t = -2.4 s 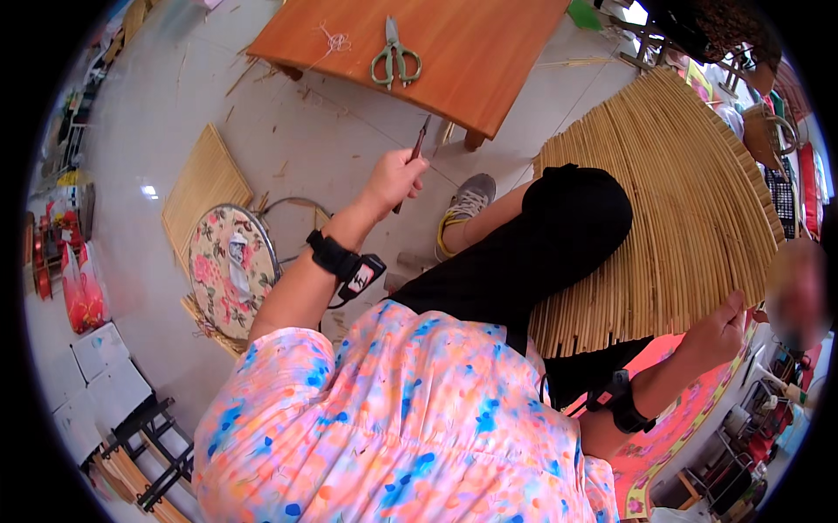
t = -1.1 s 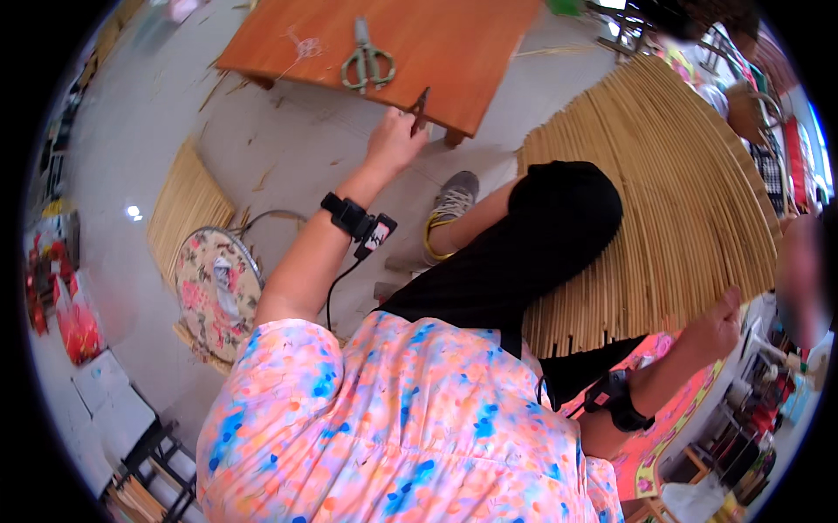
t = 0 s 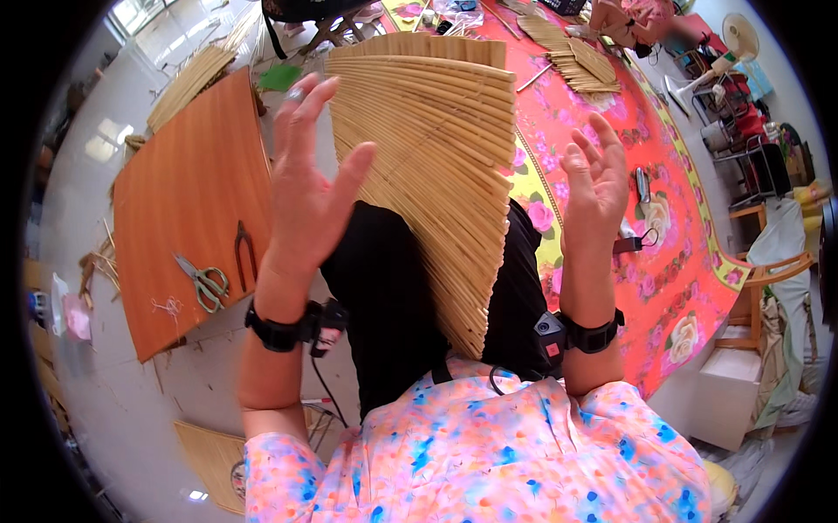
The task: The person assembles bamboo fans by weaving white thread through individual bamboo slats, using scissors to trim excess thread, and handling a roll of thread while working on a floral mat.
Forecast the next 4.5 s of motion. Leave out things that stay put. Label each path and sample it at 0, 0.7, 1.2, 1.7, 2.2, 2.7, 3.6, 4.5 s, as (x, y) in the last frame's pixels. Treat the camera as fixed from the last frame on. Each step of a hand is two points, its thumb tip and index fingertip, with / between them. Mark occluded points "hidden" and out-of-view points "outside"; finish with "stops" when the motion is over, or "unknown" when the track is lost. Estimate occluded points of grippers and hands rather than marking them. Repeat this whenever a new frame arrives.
large bamboo slat fan: (439, 163) (424, 176) (402, 189) (416, 227) (410, 210) (412, 183) stops
sewing needle with white thread: hidden (455, 150) (439, 149) (475, 145) (508, 142) (519, 186) (613, 141) hidden
left hand: (371, 144)/(334, 82) (465, 196)/(415, 107) (470, 146)/(493, 59) (451, 144)/(478, 136) (423, 182)/(448, 141) (508, 207)/(499, 178) (322, 230)/(303, 241) (336, 280)/(301, 295)
right hand: (574, 141)/(586, 118) (466, 155)/(448, 148) (446, 146)/(432, 157) (435, 148)/(425, 160) (517, 133)/(508, 145) (533, 180)/(521, 179) (604, 144)/(607, 149) (709, 165)/(714, 171)

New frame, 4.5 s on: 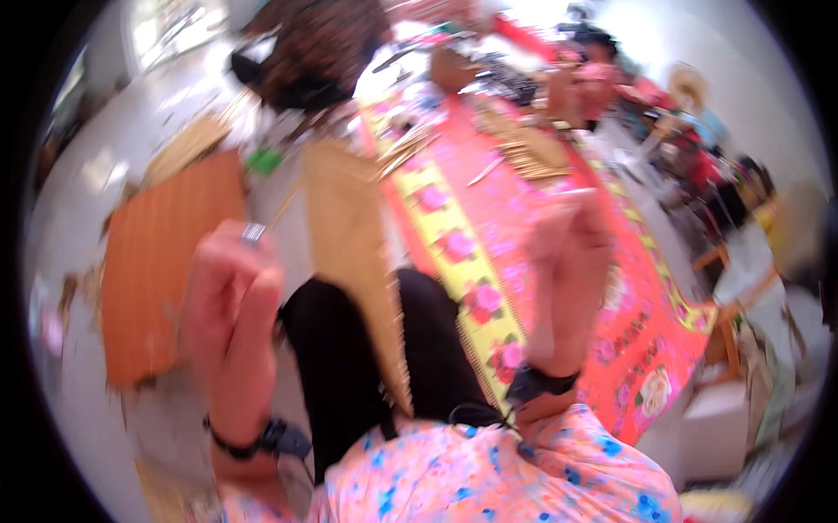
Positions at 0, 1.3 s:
left hand: (279, 276)/(262, 284) (263, 397)/(264, 402)
right hand: (556, 205)/(559, 208) (635, 172)/(644, 194)

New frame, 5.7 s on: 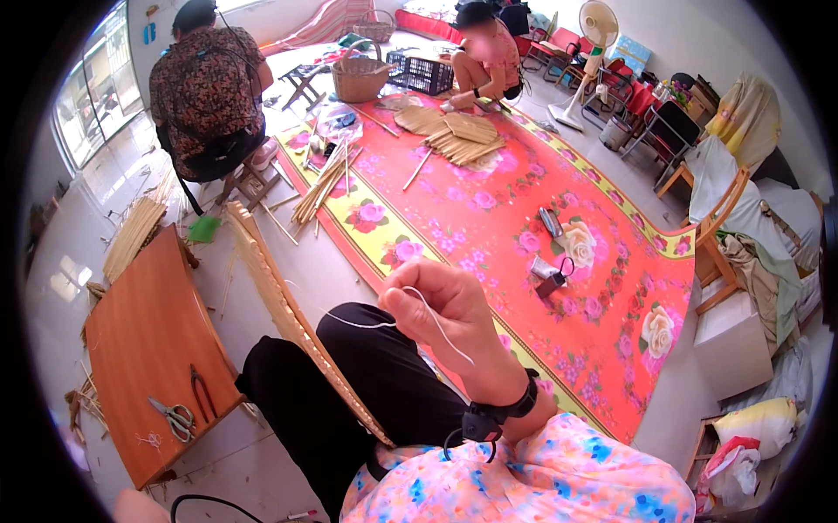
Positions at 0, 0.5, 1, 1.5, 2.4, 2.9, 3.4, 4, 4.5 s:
large bamboo slat fan: (299, 324) (299, 324) (299, 324) (299, 324) (299, 324) (245, 301) (250, 292) (275, 293) (294, 312)
sewing needle with white thread: (395, 322) (384, 332) (394, 335) (373, 359) (288, 410) (322, 347) (308, 351) (307, 362) (297, 311)
right hand: (387, 292)/(386, 305) (376, 309)/(376, 320) (389, 313)/(387, 325) (344, 355)/(346, 359) (393, 285)/(384, 261) (321, 270)/(308, 254) (314, 292)/(303, 263) (308, 279)/(301, 280) (306, 274)/(296, 274)

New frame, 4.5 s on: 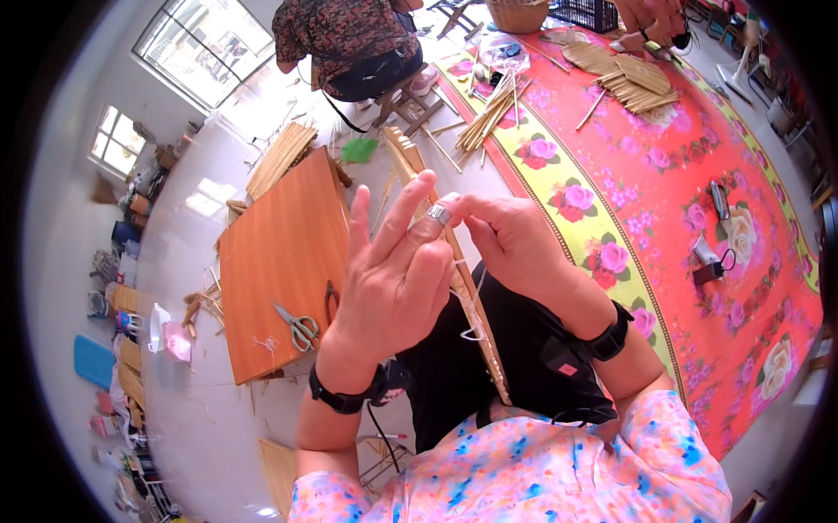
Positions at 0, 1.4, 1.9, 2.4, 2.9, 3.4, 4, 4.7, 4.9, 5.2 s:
large bamboo slat fan: (452, 255) (431, 233) stops
sewing needle with white thread: (456, 263) (465, 339) (433, 360) (460, 357) (445, 332) hidden hidden (472, 350) (480, 361) hidden
white thread spool: hidden hidden hidden (626, 223) (626, 223) (626, 223) (634, 206) (671, 167) (676, 227) (564, 356)
left hand: (445, 254)/(433, 268) (471, 336)/(462, 332) (458, 355)/(446, 350) (465, 356)/(454, 352) (451, 333)/(437, 333) (446, 335)/(446, 331) (455, 329)/(444, 328) (465, 346)/(458, 343) (472, 353)/(469, 350) (485, 360)/(485, 338)
right hand: (472, 218)/(460, 217) (483, 347)/(472, 308) (454, 371)/(447, 361) (475, 366)/(476, 356) (609, 236)/(609, 238) (619, 265)/(626, 264) (621, 241)/(634, 244) (641, 240)/(603, 246) (647, 268)/(600, 279) (610, 315)/(561, 351)

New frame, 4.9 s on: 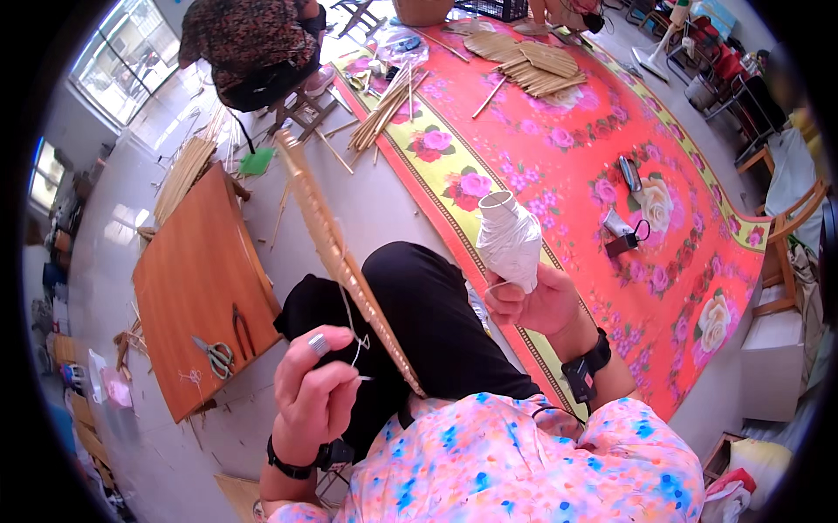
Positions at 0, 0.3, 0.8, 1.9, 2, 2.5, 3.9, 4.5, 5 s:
sewing needle with white thread: (363, 378) hidden hidden hidden hidden (348, 368) hidden hidden (342, 390)
white thread spool: (508, 241) (283, 504) (225, 492) (288, 452) (291, 451) (289, 459) (314, 435) (342, 412) (352, 406)
left hand: (354, 369)/(348, 368) (366, 376)/(357, 356) (374, 379)/(361, 370) (362, 374)/(354, 374) (363, 375)/(355, 375) (358, 384)/(345, 355) (298, 353)/(290, 334) (299, 364)/(308, 355) (314, 362)/(314, 353)
right hand: (540, 256)/(488, 274) (498, 314)/(449, 357) (439, 353)/(396, 394) (441, 358)/(394, 379) (440, 358)/(394, 378) (444, 357)/(401, 377) (456, 362)/(403, 372) (441, 361)/(403, 380) (439, 363)/(397, 384)

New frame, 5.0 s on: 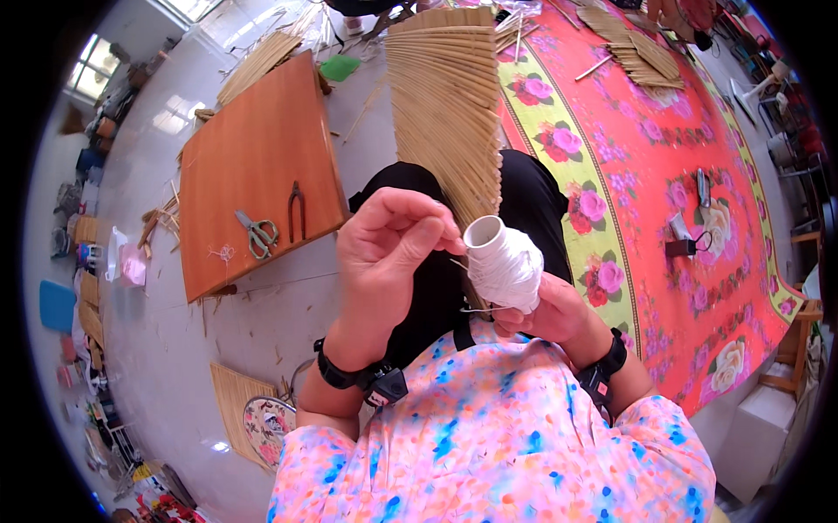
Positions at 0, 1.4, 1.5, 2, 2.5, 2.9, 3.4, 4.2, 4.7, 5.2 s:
sewing needle with white thread: (457, 261) hidden hidden hidden (443, 255) (451, 269) (446, 276) (454, 274) (457, 259) hidden
white thread spool: (503, 263) (609, 196) (592, 209) (600, 234) (588, 219) stops
left hand: (434, 221)/(436, 211) (432, 231)/(423, 179) (427, 232)/(426, 199) (435, 222)/(433, 218) (420, 238)/(417, 233) (434, 260)/(433, 253) (433, 264)/(439, 259) (444, 262)/(446, 260) (429, 234)/(433, 235) (383, 202)/(384, 206)
right hand: (540, 272)/(486, 286) (624, 217)/(594, 208) (605, 225)/(584, 225) (602, 237)/(588, 241) (604, 188)/(589, 189) (466, 275)/(455, 271) (455, 276)/(447, 285) (463, 282)/(454, 287) (557, 221)/(547, 230) (588, 216)/(601, 220)

